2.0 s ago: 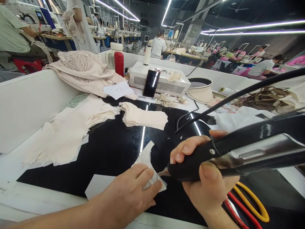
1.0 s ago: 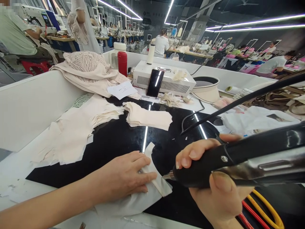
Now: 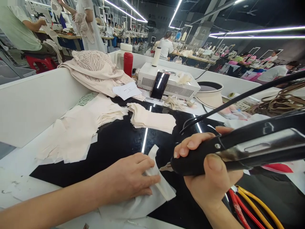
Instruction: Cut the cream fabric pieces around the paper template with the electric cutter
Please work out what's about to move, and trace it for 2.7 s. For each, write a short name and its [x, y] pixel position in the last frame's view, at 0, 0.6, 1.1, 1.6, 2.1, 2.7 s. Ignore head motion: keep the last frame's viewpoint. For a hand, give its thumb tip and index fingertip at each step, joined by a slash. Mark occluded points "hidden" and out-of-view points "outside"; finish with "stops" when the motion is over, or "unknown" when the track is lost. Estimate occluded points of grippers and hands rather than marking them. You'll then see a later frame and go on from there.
black handheld electric cutter: [243, 149] [238, 145] [238, 145] [235, 141] [224, 132] [217, 127]
off-white fabric piece with seam: [144, 196] [144, 195] [139, 192] stops
left hand: [153, 193]/[159, 178] [152, 188]/[155, 173] [149, 175]/[147, 169] [148, 176]/[149, 168] stops
right hand: [204, 150]/[219, 131] [198, 146]/[213, 129] [198, 149]/[213, 129] [199, 145]/[213, 127] [189, 136]/[206, 122] [186, 130]/[201, 117]

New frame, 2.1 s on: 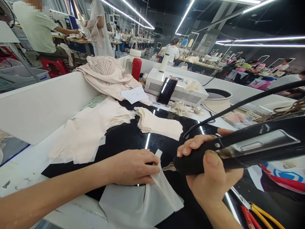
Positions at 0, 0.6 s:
black handheld electric cutter: [242, 146] [234, 140]
right hand: [203, 146]/[220, 132] [200, 139]/[215, 127]

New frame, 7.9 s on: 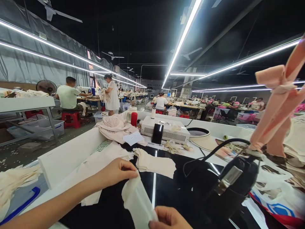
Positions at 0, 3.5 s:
off-white fabric piece with seam: [138, 204] [139, 222]
left hand: [139, 174]/[137, 177] [149, 200]/[135, 212]

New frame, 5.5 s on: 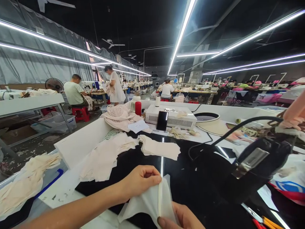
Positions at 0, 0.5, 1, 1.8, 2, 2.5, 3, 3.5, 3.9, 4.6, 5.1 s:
black handheld electric cutter: [255, 165] [255, 165] [255, 165] [236, 158] [234, 157] [235, 154] [237, 156] [235, 158] [236, 156] [233, 158] [234, 159]
off-white fabric piece with seam: [150, 204] [174, 216] [173, 226] [159, 217] [159, 216] [159, 215] outside outside outside outside [159, 223]
left hand: [165, 179]/[159, 185] [181, 196]/[183, 200] outside/[193, 227] outside/[200, 225] outside/[200, 226] outside/[199, 222] [190, 210]/[190, 203] [187, 209]/[189, 200] [187, 209]/[188, 203] [186, 209]/[188, 200] outside

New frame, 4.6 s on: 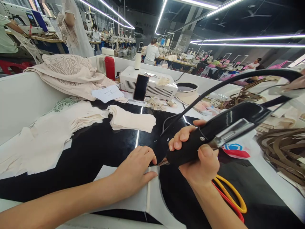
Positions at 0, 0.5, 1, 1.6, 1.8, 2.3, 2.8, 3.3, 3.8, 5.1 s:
black handheld electric cutter: [218, 134] [218, 135] [218, 135] [219, 134] [219, 134] [221, 134] [221, 135] [216, 135] [231, 133] [257, 164]
off-white fabric piece with seam: [137, 198] [125, 191] [120, 189] [119, 189] [119, 189] [120, 189] [119, 190] [119, 190] [116, 188] [112, 172]
left hand: [152, 174]/[154, 168] [159, 190]/[154, 193] [150, 187]/[155, 188] [155, 188]/[157, 184] [157, 188]/[157, 183] [153, 186]/[156, 183] [154, 186]/[157, 182] [153, 184]/[156, 182] [150, 176]/[152, 174] [157, 191]/[160, 190]
right hand: [200, 143]/[197, 125] [199, 146]/[196, 126] [198, 145]/[196, 126] [197, 146]/[195, 126] [197, 145]/[196, 125] [198, 144]/[197, 126] [194, 145]/[196, 125] [190, 146]/[191, 126] [202, 147]/[204, 127] [230, 180]/[221, 148]

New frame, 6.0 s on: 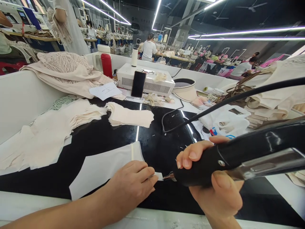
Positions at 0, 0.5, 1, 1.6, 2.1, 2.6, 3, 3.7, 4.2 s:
black handheld electric cutter: [248, 158] [239, 157] [225, 159] [216, 148] [213, 146] [222, 152] [222, 152] [218, 156] [225, 159]
left hand: [153, 182]/[156, 180] [142, 174]/[148, 178] [141, 172]/[148, 176] [142, 173]/[146, 179] [143, 175]/[146, 182] [141, 174]/[147, 180] [140, 173]/[145, 181] [142, 172]/[149, 177] [140, 170]/[147, 177]
right hand: [216, 169]/[215, 142] [220, 173]/[215, 141] [219, 173]/[215, 141] [200, 156]/[203, 132] [190, 153]/[198, 131] [200, 156]/[208, 135] [199, 156]/[206, 134] [198, 165]/[202, 138] [210, 169]/[212, 139]

